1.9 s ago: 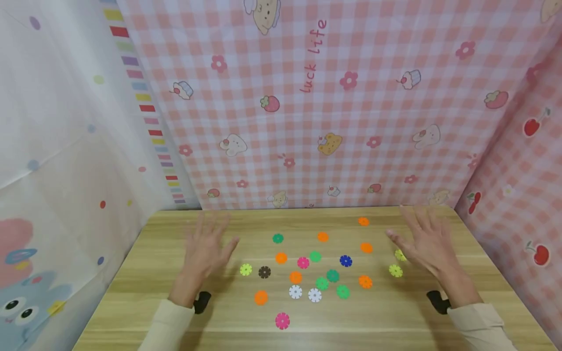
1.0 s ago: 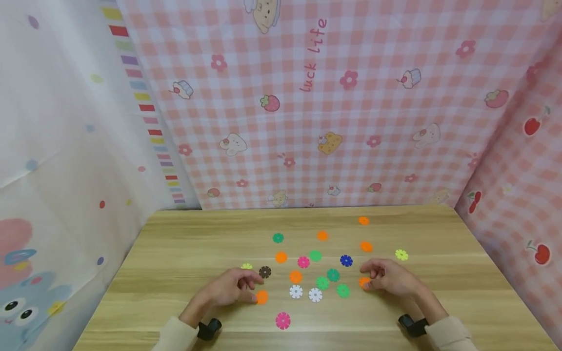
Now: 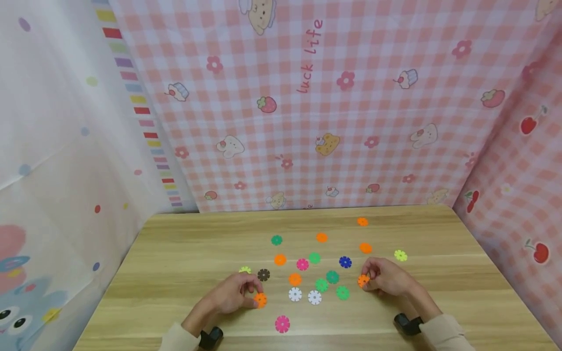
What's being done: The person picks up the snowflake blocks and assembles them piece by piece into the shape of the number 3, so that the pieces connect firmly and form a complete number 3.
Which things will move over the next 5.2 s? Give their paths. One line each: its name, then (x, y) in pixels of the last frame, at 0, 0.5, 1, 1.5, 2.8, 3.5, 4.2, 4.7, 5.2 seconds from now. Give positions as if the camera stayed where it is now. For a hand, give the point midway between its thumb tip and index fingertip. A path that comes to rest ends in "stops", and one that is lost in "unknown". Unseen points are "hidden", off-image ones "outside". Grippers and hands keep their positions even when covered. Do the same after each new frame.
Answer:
orange snowflake block: (260, 300) (261, 298) (274, 266) (292, 254) (299, 255) (294, 258) (270, 255) (265, 253) (260, 254)
orange snowflake block: (364, 281) (360, 274) (338, 256) (320, 255) (312, 255) (306, 258) (278, 252) (276, 255) (270, 255)
left hand: (260, 293) (261, 292) (274, 262) (292, 250) (298, 254) (294, 255) (269, 248) (265, 251) (261, 253)
right hand: (357, 277) (357, 265) (334, 250) (318, 249) (310, 252) (303, 254) (286, 289) (281, 308) (280, 314)

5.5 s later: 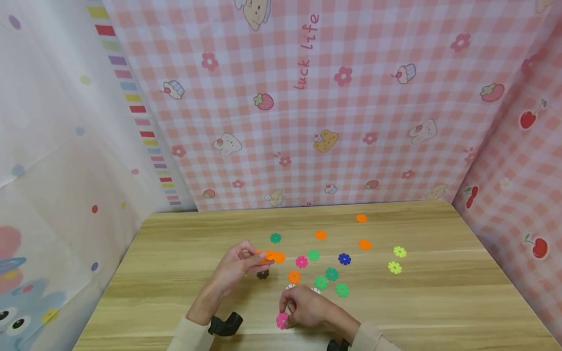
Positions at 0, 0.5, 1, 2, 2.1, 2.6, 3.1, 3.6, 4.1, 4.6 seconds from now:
orange snowflake block: (260, 254) (261, 251) (270, 245) (276, 247) (275, 247) (277, 249) (275, 252) (270, 256) (244, 256) (233, 255)
orange snowflake block: (270, 255) (272, 253) (282, 246) (287, 247) (287, 247) (289, 250) (288, 253) (283, 257) (262, 259) (242, 261)
pink snowflake block: (283, 321) (290, 290) (308, 242) (302, 244) (302, 244) (300, 246) (297, 250) (290, 252) (262, 247) (253, 244)
left hand: (262, 252) (263, 249) (273, 243) (276, 243) (276, 244) (283, 243) (286, 248) (283, 246) (260, 242) (251, 240)
right hand: (282, 314) (293, 282) (307, 237) (301, 239) (301, 239) (299, 242) (296, 245) (290, 246) (276, 252) (262, 266)

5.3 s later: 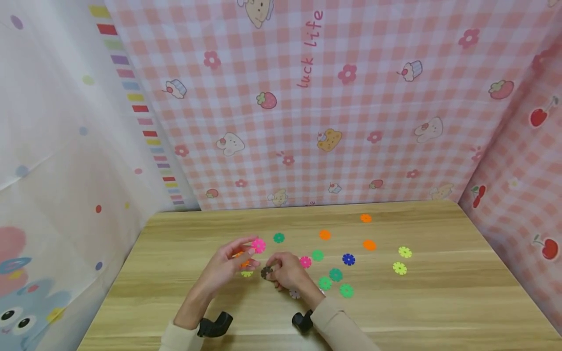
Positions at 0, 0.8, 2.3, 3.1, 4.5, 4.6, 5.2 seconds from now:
orange snowflake block: (239, 254) (241, 254) (270, 257) (275, 264) (257, 266) (251, 262) (232, 257)
pink snowflake block: (258, 246) (261, 245) (287, 246) (287, 244) (266, 244) (259, 241) (239, 235)
brown snowflake block: (267, 273) (274, 264) (303, 247) (300, 244) (276, 243) (270, 239) (249, 231)
left hand: (256, 241) (258, 240) (284, 242) (286, 243) (266, 241) (260, 238) (240, 230)
right hand: (266, 269) (273, 258) (300, 241) (297, 237) (279, 236) (277, 236) (249, 259)

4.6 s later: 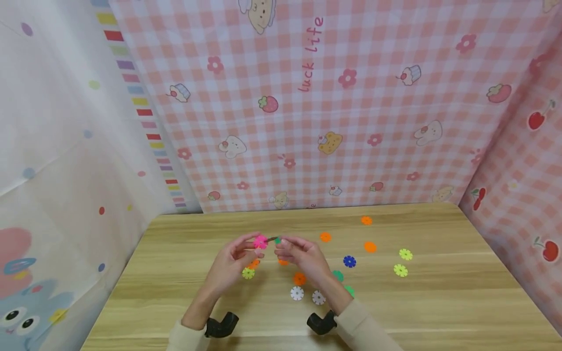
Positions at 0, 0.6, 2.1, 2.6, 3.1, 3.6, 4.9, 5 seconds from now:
orange snowflake block: (253, 263) (234, 258) (240, 263) (247, 267) (261, 269) (265, 271) (264, 275) (263, 275)
pink snowflake block: (261, 242) (241, 236) (245, 241) (255, 245) (270, 248) stops
brown snowflake block: (271, 239) (251, 231) (254, 235) (265, 240) (280, 243) (285, 245) (285, 251) (285, 252)
yellow snowflake block: (249, 273) (249, 273) (256, 273) (281, 246) (295, 241) (295, 243) (297, 250) (296, 251)
left hand: (261, 239) (241, 232) (247, 236) (257, 238) (271, 241) (275, 243) (280, 245) (281, 246)
right hand: (278, 238) (251, 261) (258, 265) (282, 241) (295, 235) (294, 237) (296, 242) (295, 243)

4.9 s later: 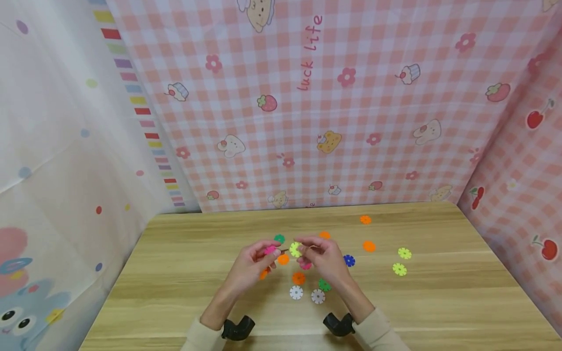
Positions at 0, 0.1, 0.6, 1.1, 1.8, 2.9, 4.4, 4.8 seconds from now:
orange snowflake block: (263, 275) (263, 275) (265, 278) (268, 281) (271, 287) (259, 288) (266, 288) (267, 288)
orange snowflake block: (268, 268) (268, 268) (270, 271) (270, 272) (272, 276) (258, 276) (264, 277) (265, 276)
pink snowflake block: (270, 251) (271, 251) (272, 254) (275, 255) (274, 260) (262, 267) (267, 267) (269, 267)
brown snowflake block: (284, 251) (284, 252) (285, 254) (286, 253) (286, 257) (266, 258) (272, 256) (272, 257)
yellow snowflake block: (296, 250) (295, 251) (294, 252) (293, 252) (292, 253) (270, 249) (276, 249) (277, 248)
orange snowflake block: (283, 259) (283, 259) (283, 259) (283, 259) (283, 259) (283, 259) (292, 250) (293, 250)
left hand: (279, 245) (280, 245) (281, 249) (283, 249) (285, 250) (265, 246) (273, 244) (273, 245)
right hand: (295, 241) (294, 242) (294, 245) (294, 246) (292, 245) (283, 252) (290, 245) (293, 244)

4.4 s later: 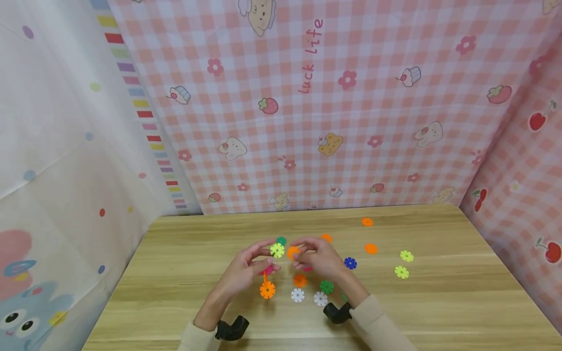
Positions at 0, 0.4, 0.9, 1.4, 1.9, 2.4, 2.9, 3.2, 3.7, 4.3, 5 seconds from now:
orange snowflake block: (267, 291) (268, 290) (270, 291) (271, 291) (275, 291) (273, 294) (273, 295) (267, 296) (266, 302) stops
orange snowflake block: (265, 279) (267, 278) (268, 279) (269, 280) (273, 280) (271, 282) (270, 284) (265, 286) (263, 291) stops
pink snowflake block: (268, 269) (270, 270) (272, 270) (270, 269) (274, 272) (272, 274) (271, 277) (265, 279) (259, 284) stops
brown snowflake block: (273, 258) (274, 259) (276, 257) (277, 258) (277, 257) (278, 258) (276, 260) (270, 262) (264, 270) stops
yellow snowflake block: (278, 251) (278, 250) (281, 251) (281, 252) (281, 250) (281, 252) (280, 254) (275, 255) (267, 262) stops
orange snowflake block: (293, 253) (295, 252) (295, 253) (293, 252) (291, 248) (291, 250) (290, 252) (286, 253) (278, 260) stops
left hand: (274, 246) (275, 247) (278, 248) (279, 250) (278, 249) (278, 250) (278, 251) (273, 253) (267, 259) stops
right hand: (291, 248) (295, 246) (294, 247) (292, 246) (293, 240) (292, 241) (290, 244) (289, 240) (285, 237) (279, 236) (282, 245)

